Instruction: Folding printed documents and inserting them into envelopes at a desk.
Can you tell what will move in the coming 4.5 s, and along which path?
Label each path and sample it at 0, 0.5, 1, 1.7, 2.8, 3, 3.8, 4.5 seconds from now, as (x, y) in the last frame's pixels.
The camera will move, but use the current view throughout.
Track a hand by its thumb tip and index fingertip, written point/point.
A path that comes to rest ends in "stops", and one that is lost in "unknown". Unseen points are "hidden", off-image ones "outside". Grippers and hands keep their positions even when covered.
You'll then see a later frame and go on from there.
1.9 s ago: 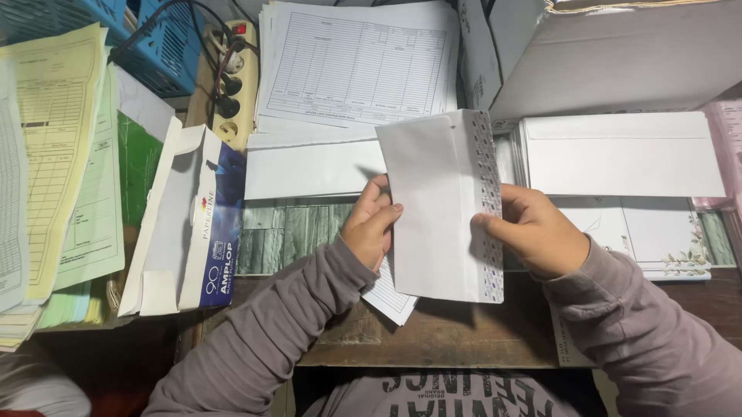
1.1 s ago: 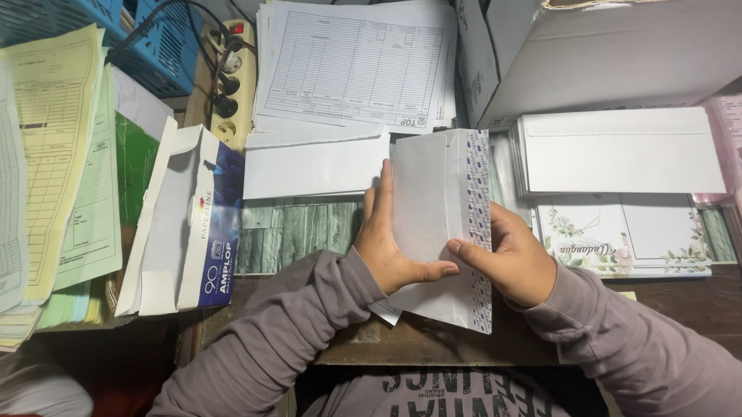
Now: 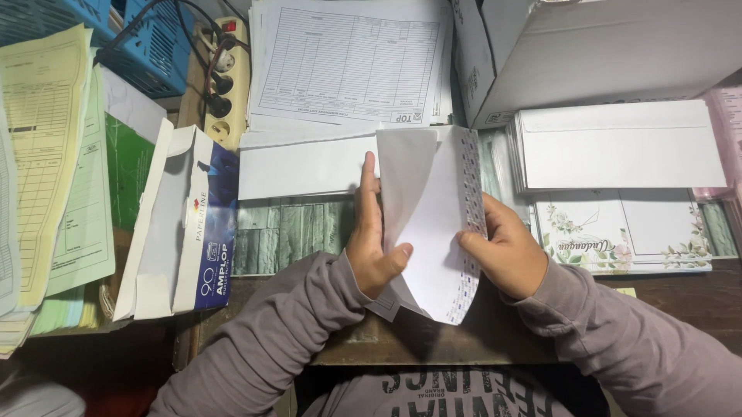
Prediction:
white envelope with patterned flap: (427, 222) (373, 208) (376, 198) (361, 185) (384, 198) (379, 192) (383, 193) (381, 183)
folded printed form: (386, 306) (405, 250) (431, 274) (436, 220) (422, 282) (483, 198) (487, 175) (469, 177)
left hand: (419, 249)/(370, 149) (376, 224)/(362, 152) (372, 214)/(338, 137) (368, 205)/(311, 122) (408, 218)/(337, 136) (400, 215)/(334, 138) (404, 217)/(341, 141) (401, 212)/(334, 140)
right hand: (457, 234)/(441, 213) (423, 250)/(407, 215) (456, 266)/(456, 236) (498, 247)/(467, 197) (443, 236)/(462, 157) (532, 172)/(603, 107) (506, 186)/(565, 120) (464, 216)/(500, 151)

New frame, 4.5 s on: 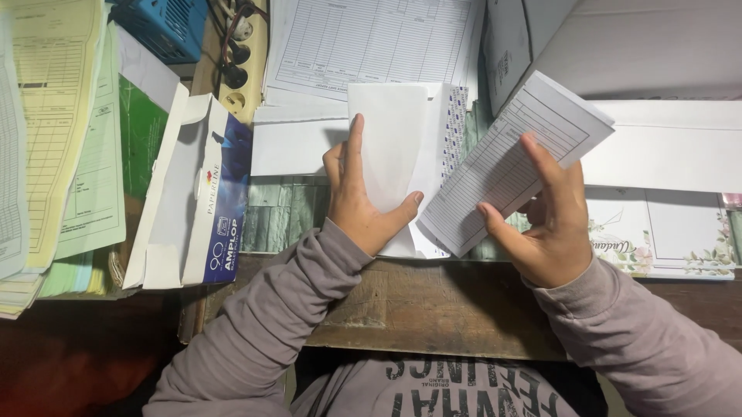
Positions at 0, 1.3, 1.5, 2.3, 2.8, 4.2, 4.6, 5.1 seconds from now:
white envelope with patterned flap: (400, 168) (417, 173) (422, 174) (452, 199) (453, 201) (458, 201) (434, 186) (454, 231)
folded printed form: (514, 164) (474, 191) (465, 193) hidden hidden hidden hidden hidden
left hand: (418, 200)/(355, 119) (433, 214)/(367, 124) (434, 218)/(372, 125) (421, 202)/(395, 135) (404, 185)/(407, 153) (432, 202)/(412, 159) (417, 190)/(398, 158) (442, 257)/(414, 151)
right hand: (486, 208)/(533, 141) (496, 213)/(477, 159) (490, 209)/(476, 160) (469, 208)/(478, 169) (470, 211)/(473, 181) (468, 203)/(480, 172) (481, 191)/(467, 202) (476, 232)/(461, 168)

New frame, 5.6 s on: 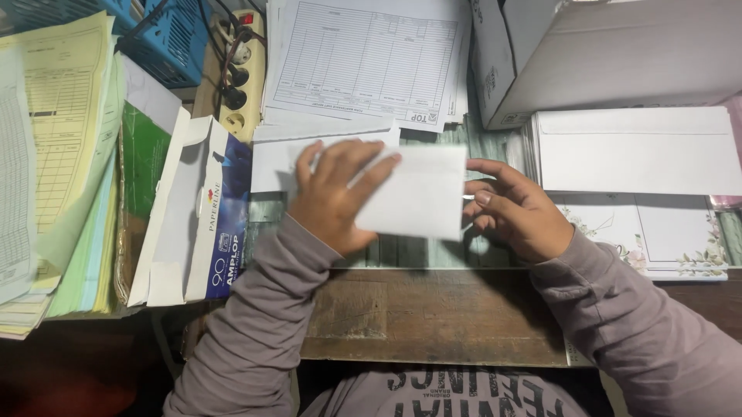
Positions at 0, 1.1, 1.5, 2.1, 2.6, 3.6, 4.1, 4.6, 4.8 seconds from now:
white envelope with patterned flap: (383, 191) (324, 158) (321, 151) stops
printed TOP form sheet: (365, 65) (365, 65) (363, 55) (353, 117) (370, 130) (476, 353) (400, 364) (406, 276) (422, 205)
printed TOP form sheet: hidden hidden hidden hidden hidden (328, 90) (346, 56) stops
left hand: (376, 220)/(396, 160) (380, 194)/(346, 137) (379, 195)/(346, 138) (350, 171)/(340, 132) (332, 156)/(344, 149) (329, 129)/(332, 127) (389, 162)/(359, 103) (345, 191)/(381, 182) (292, 179)/(364, 168)
right hand: (475, 194)/(465, 163) (444, 176)/(433, 153) (445, 148)/(446, 108) (439, 162)/(434, 163) (465, 184)/(462, 179) (570, 370)/(556, 374) (499, 378)/(491, 378) (528, 211)/(531, 205) (547, 162)/(544, 147)

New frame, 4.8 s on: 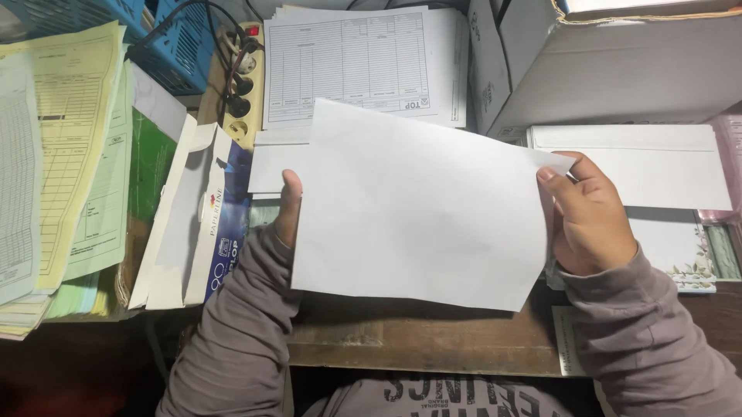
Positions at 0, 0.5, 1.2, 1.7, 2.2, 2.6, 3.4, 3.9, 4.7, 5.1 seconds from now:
printed TOP form sheet: (423, 208) (444, 267) (432, 274) (424, 275) (432, 260) (423, 260) (411, 263) (410, 264) (403, 262) (403, 264)
left hand: (297, 182)/(367, 174) (387, 199)/(371, 168) (435, 316)/(458, 259) (434, 300)/(430, 259) (433, 291)/(444, 236) (434, 287)/(442, 238) (433, 261)/(431, 200) (439, 281)/(430, 208) (446, 317)/(437, 210) (446, 325)/(436, 210)
right hand: (544, 171)/(540, 157) (509, 211)/(515, 158) (494, 236)/(515, 150) (486, 273)/(464, 247) (512, 247)/(516, 197) (489, 252)/(486, 226) (446, 277)/(436, 252) (456, 257)/(449, 214) (471, 375)/(450, 290) (465, 334)/(451, 261)

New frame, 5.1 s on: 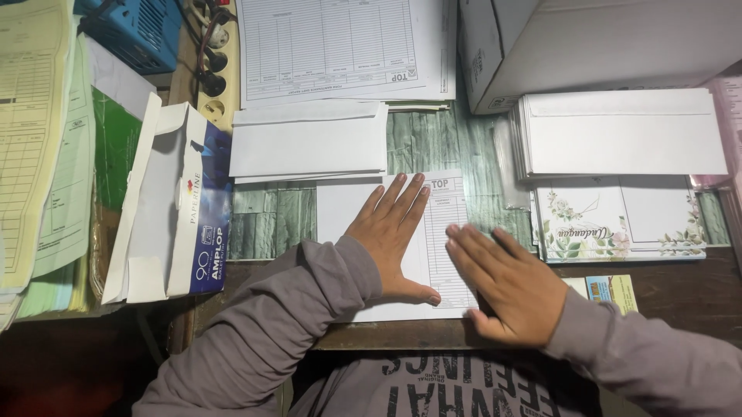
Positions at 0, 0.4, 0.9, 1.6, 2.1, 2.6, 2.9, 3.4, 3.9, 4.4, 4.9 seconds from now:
printed TOP form sheet: (397, 247) (400, 248) (398, 250) (443, 238) (442, 258) (423, 256) (422, 247) (439, 245) (448, 244) (441, 248) (431, 248)
left hand: (442, 305)/(429, 189) (443, 304)/(428, 190) (444, 300)/(427, 183) (219, 175)/(321, 150) (419, 265)/(427, 229) (428, 269)/(435, 236) (424, 259)/(436, 214) (415, 254)/(449, 215) (422, 250)/(456, 226) (424, 253)/(424, 245) (396, 218)/(402, 164)
right hand: (462, 314)/(446, 241) (442, 232)/(442, 172) (461, 223)/(484, 157) (505, 235)/(510, 231) (512, 259)/(498, 258) (470, 268)/(461, 199) (457, 282)/(440, 235) (502, 197)/(492, 170) (486, 214)/(483, 186) (468, 242)/(448, 203) (458, 263)/(439, 228)

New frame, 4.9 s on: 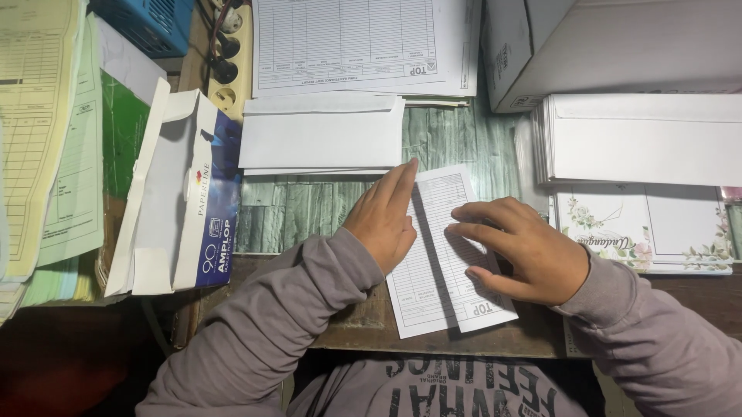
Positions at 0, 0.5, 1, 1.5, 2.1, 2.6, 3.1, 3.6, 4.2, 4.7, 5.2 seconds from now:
printed TOP form sheet: (441, 251) (436, 253) (431, 249) (430, 251) (431, 252) (431, 251) (508, 226) (436, 243) (455, 249) (457, 252) (463, 248)
left hand: (406, 218)/(415, 162) (447, 268)/(438, 190) (452, 268)/(443, 193) (447, 320)/(449, 192) (446, 323)/(446, 191) (445, 328)/(452, 188) (391, 203)/(391, 185) (407, 218)/(386, 182) (421, 207)/(428, 212) (450, 246)/(461, 202) (457, 257)/(459, 191)
right hand: (468, 268)/(451, 231) (457, 274)/(441, 238) (459, 279)/(458, 205) (489, 394)/(463, 295) (440, 247)/(464, 181) (468, 232)/(509, 156) (520, 258)/(532, 218) (505, 267)/(472, 261) (464, 267)/(455, 218) (468, 268)/(465, 222) (493, 229)/(488, 183)

